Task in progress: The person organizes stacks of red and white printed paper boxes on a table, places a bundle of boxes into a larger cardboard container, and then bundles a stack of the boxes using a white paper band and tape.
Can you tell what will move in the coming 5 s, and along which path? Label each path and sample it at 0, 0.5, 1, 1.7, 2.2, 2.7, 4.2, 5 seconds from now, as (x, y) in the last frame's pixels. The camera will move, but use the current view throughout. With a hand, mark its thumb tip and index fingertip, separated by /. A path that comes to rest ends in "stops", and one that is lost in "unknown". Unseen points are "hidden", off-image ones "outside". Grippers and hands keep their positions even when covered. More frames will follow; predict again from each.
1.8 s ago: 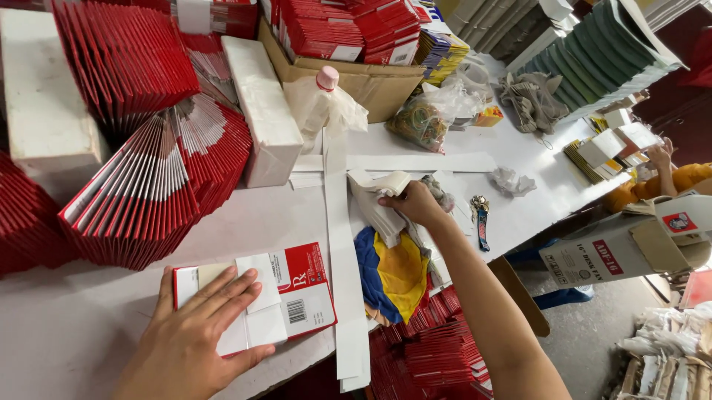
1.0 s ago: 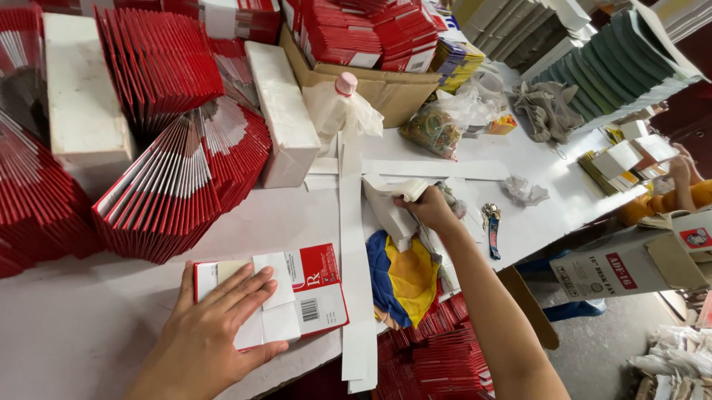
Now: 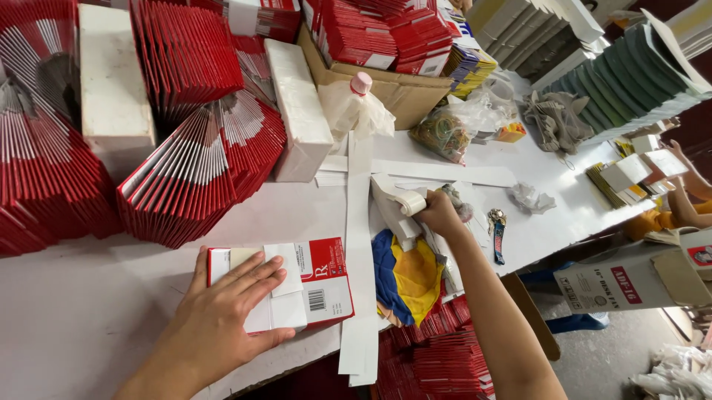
bundle of red and white flat boxes with white paper band: (283, 287) (283, 287) (283, 287) (286, 280) (283, 278) (284, 268) (280, 286) (276, 285)
left hand: (290, 336)/(281, 268) (293, 339)/(283, 269) (300, 332)/(291, 266) (306, 337)/(295, 268) (303, 335)/(300, 266) (309, 325)/(302, 272) (306, 337)/(277, 233) (307, 335)/(279, 227)
right hand: (408, 212)/(406, 200) (406, 214)/(406, 200) (450, 231)/(449, 218) (300, 292)/(288, 259) (305, 291)/(301, 262) (329, 255)/(333, 209) (299, 288)/(299, 261) (306, 291)/(289, 283)

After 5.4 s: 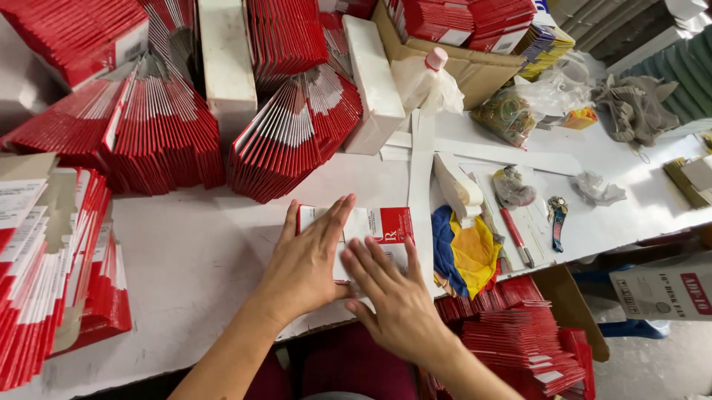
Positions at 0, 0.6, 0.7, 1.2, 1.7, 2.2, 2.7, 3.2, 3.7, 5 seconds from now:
bundle of red and white flat boxes with white paper band: (354, 238) (362, 273) (362, 284) (339, 287) (334, 286) (324, 289) (313, 270) (307, 269) (301, 285) (258, 274)
left hand: (361, 294)/(350, 190) (336, 283)/(290, 227) (342, 304)/(285, 236) (303, 351)/(265, 253) (297, 347)/(262, 253) (302, 342)/(259, 255) (324, 345)/(270, 236) (303, 338)/(259, 241) (281, 341)/(272, 242) (229, 273)/(248, 232)
right hand: (345, 304)/(347, 250) (406, 291)/(419, 258) (401, 312)/(425, 273) (362, 326)/(389, 236) (407, 369)/(439, 198) (301, 348)/(306, 246) (319, 316)/(334, 238) (321, 379)/(367, 201) (340, 328)/(349, 239) (425, 275)/(435, 242)

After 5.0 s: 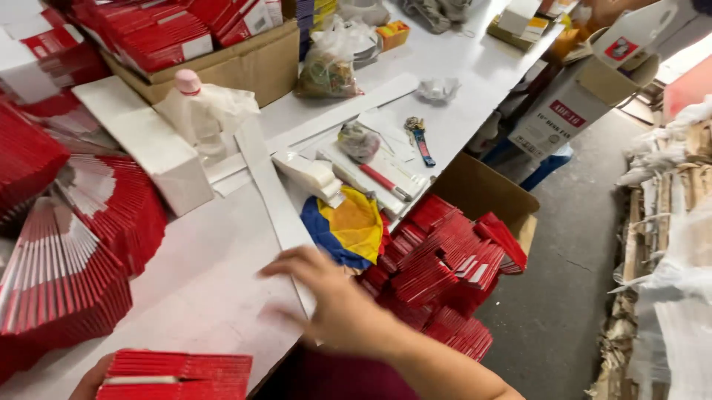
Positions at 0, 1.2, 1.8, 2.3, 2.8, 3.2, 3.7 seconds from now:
bundle of red and white flat boxes with white paper band: (176, 378) hidden hidden (238, 319) (235, 322) (232, 306) (250, 316)
blue and yellow cloth: (345, 227) (344, 204) (375, 199) hidden hidden hidden (353, 177)
right hand: (278, 309)/(269, 271) (343, 232)/(349, 221) (403, 206)/(397, 199) unknown

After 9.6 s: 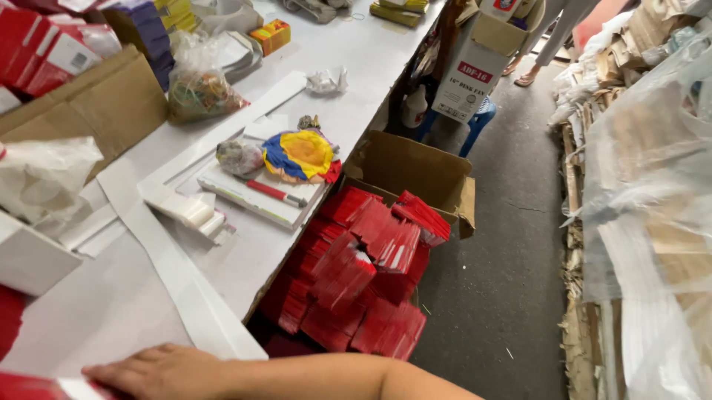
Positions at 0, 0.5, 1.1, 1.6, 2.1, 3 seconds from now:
bundle of red and white flat boxes with white paper band: (50, 389) outside outside (71, 377) outside outside
right hand: outside/(95, 370) outside/(109, 370) outside/(116, 367) outside/(101, 351) outside/(89, 353) outside/(86, 379)

